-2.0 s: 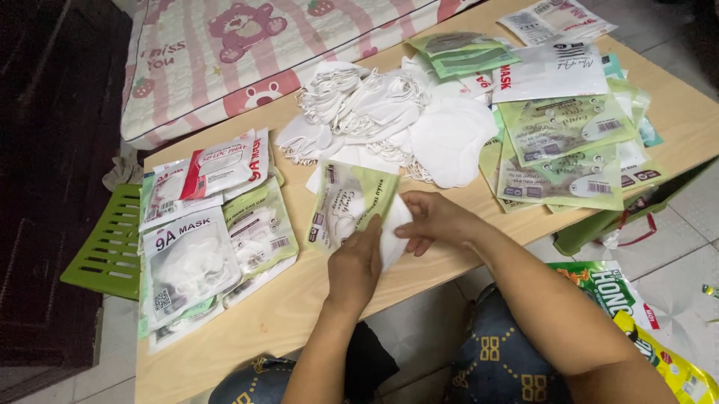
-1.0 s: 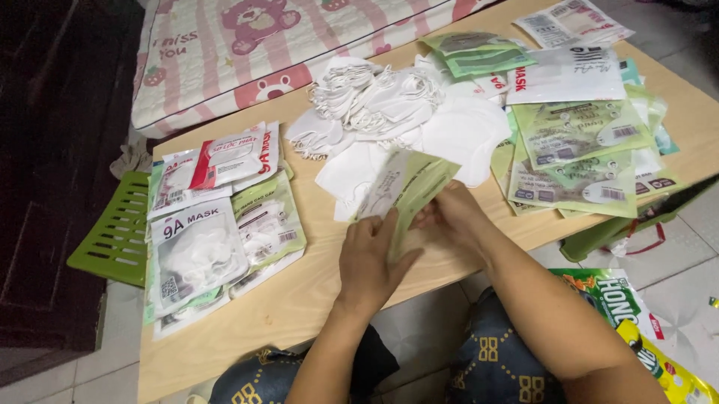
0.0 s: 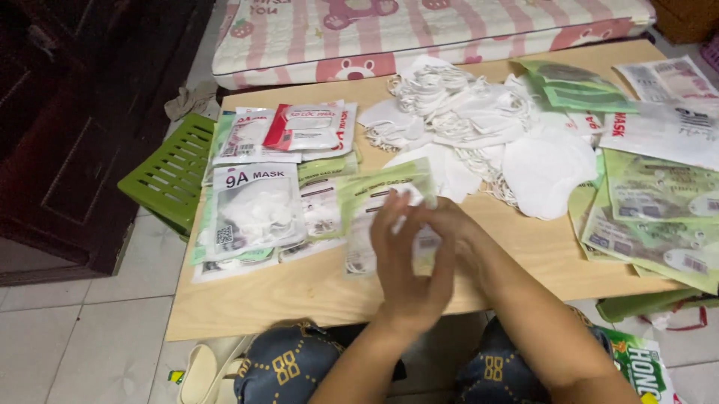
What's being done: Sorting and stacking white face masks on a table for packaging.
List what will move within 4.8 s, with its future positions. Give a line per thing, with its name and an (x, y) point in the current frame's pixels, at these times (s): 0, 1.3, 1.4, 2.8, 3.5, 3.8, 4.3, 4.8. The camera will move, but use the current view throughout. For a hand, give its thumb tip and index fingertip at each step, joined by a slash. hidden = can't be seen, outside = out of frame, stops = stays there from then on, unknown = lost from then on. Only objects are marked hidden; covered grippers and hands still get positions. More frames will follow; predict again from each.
green plastic mask package: (384, 215) (329, 196) stops
stack of white face masks: hidden (430, 223) (430, 223) (431, 239) (427, 233) (440, 249) (434, 239) (433, 238)
left hand: (440, 234)/(421, 205) (416, 223)/(412, 213) (414, 222)/(411, 215) (407, 230)/(409, 220) (405, 231)/(397, 208) (418, 239)/(427, 229) (408, 230)/(418, 223) (412, 235)/(410, 213)
right hand: (413, 225)/(421, 221) (434, 193)/(430, 172) (436, 193)/(433, 180) (447, 195)/(443, 191) (448, 205)/(439, 199) (436, 208)/(430, 194) (448, 192)/(447, 190) (452, 208)/(443, 203)

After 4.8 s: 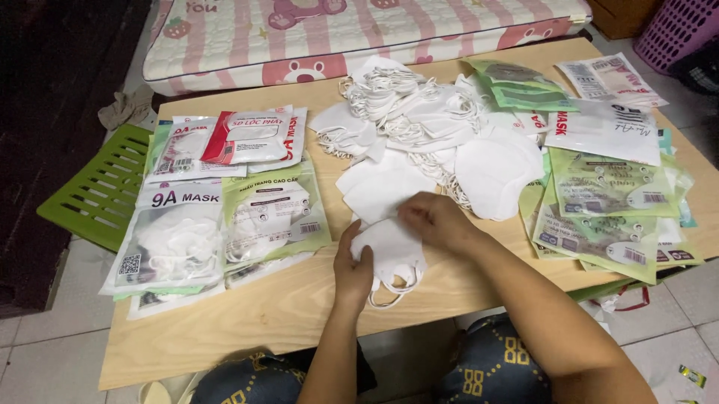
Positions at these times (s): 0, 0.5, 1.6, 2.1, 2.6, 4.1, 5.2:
white face mask: hidden hidden hidden (387, 200) (412, 191) (393, 236) hidden
white face mask: hidden hidden hidden hidden hidden (408, 180) (419, 193)
left hand: (367, 250)/(364, 226) (371, 254)/(383, 242) (369, 251)/(377, 238) (369, 253)/(378, 240) (359, 233)/(376, 235) (373, 241)/(370, 231) (372, 247)/(374, 239)
right hand: (405, 219)/(397, 214) (395, 208)/(391, 201) (382, 202)/(376, 189) (419, 181)/(412, 174) (459, 176)/(457, 165) (406, 223)/(418, 223) (443, 174)/(448, 171)

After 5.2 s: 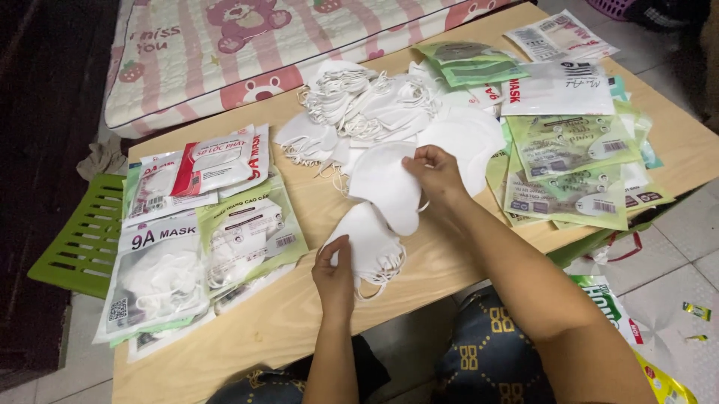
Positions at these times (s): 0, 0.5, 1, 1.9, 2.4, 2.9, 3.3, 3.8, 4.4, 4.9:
white face mask: (386, 185) (357, 244) hidden hidden hidden hidden hidden hidden hidden hidden
white face mask: hidden (374, 175) (374, 175) (374, 175) (368, 175) (367, 174) (367, 182) (369, 242) hidden hidden
left hand: (347, 246)/(349, 238) (343, 244)/(343, 238) (352, 249)/(312, 225) (347, 247)/(341, 236) (347, 251)/(349, 236) (346, 251)/(350, 238) (347, 250)/(350, 238) (349, 245)/(345, 235) (350, 249)/(350, 234) (334, 240)/(349, 231)
right hand: (405, 163)/(411, 159) (383, 209)/(385, 209) (445, 183)/(443, 178) (378, 270)/(374, 264) (388, 199)/(384, 195) (379, 197)/(392, 175) (390, 173)/(385, 168) (387, 210)/(379, 205) (386, 179)/(383, 175) (396, 186)/(389, 182)

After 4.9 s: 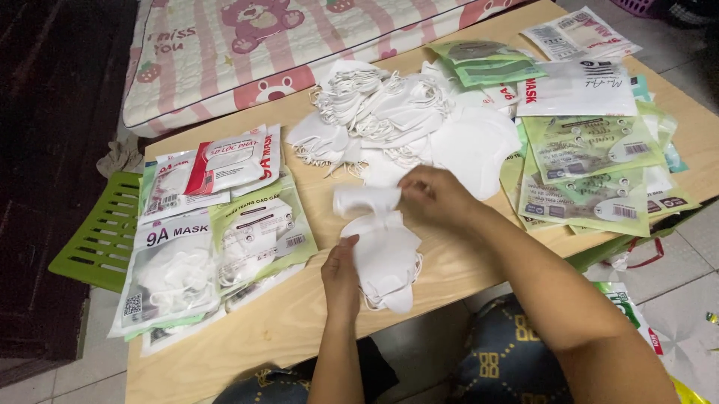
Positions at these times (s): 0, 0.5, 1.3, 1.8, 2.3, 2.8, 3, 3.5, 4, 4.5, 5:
stack of white face masks: (382, 258) (386, 258) (385, 263) (383, 257) (385, 270) (379, 239) (377, 232) (375, 229) (369, 224) stops
left hand: (343, 244)/(359, 236) (357, 248)/(356, 237) (359, 248)/(360, 238) (351, 243)/(360, 237) (354, 244)/(369, 240) (397, 265)/(362, 227) (393, 254)/(364, 228) (395, 255)/(355, 219) (399, 254)/(344, 210) (388, 247)/(355, 223) (378, 247)/(362, 232)
right hand: (407, 191)/(400, 186) (410, 211)/(403, 209) (420, 170)/(415, 166) (419, 235)/(411, 236) (396, 265)/(384, 243) (401, 266)/(396, 212) (388, 257)/(390, 221) (381, 262)/(380, 205) (382, 257)/(383, 190) (382, 247)/(381, 192) (384, 245)/(376, 212)

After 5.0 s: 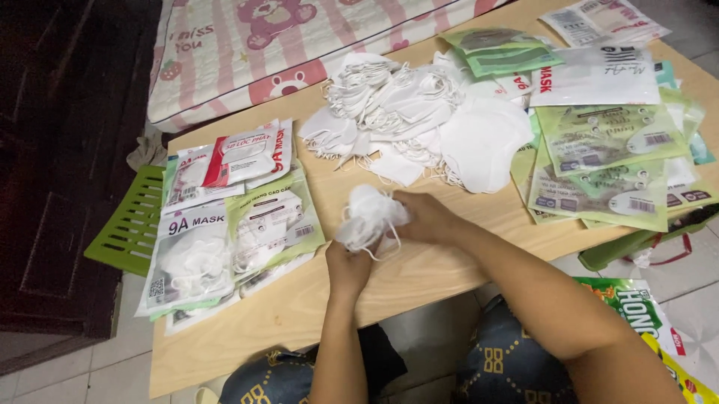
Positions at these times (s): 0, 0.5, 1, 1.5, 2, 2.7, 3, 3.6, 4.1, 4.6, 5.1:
stack of white face masks: (370, 218) (359, 228) stops
left hand: (381, 236)/(366, 222) (360, 226)/(351, 216) (358, 230)/(362, 219) (354, 230)/(359, 221) (355, 227)/(358, 217) (354, 227)/(358, 216) (354, 228)/(359, 220) (353, 227)/(359, 217) (354, 227)/(357, 216) (353, 228)/(358, 218) (353, 225)/(353, 214)
right hand: (388, 235)/(381, 203) (389, 216)/(376, 188) (391, 219)/(380, 192) (395, 210)/(381, 196) (391, 210)/(383, 201) (387, 220)/(381, 203) (390, 214)/(381, 185) (385, 230)/(376, 203) (387, 221)/(374, 203) (385, 234)/(376, 205) (387, 226)/(375, 195)

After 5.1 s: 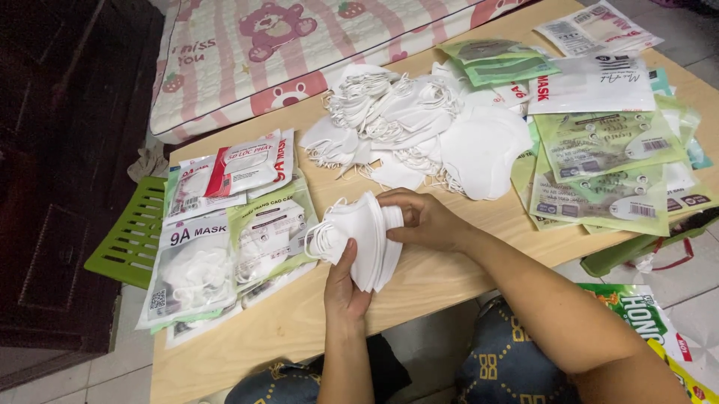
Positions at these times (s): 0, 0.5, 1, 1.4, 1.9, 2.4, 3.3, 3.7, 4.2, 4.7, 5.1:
stack of white face masks: (363, 238) (362, 237) (363, 237) (364, 237) (363, 239) (364, 240) (366, 241) (365, 242) (365, 241) (377, 236) (373, 229)
left hand: (356, 233)/(356, 223) (355, 233)/(354, 223) (355, 233)/(353, 221) (355, 232)/(353, 221) (355, 234)/(351, 223) (356, 233)/(353, 221) (358, 237)/(353, 224) (358, 237)/(353, 224) (358, 235)/(354, 224) (388, 252)/(369, 234) (382, 251)/(371, 240)
right hand: (390, 235)/(377, 203) (385, 233)/(376, 210) (391, 224)/(378, 189) (391, 220)/(380, 204) (391, 216)/(380, 186) (385, 223)/(377, 202) (394, 205)/(386, 203) (390, 214)/(382, 203) (393, 220)/(382, 200) (403, 237)/(394, 218) (446, 199)/(433, 188)

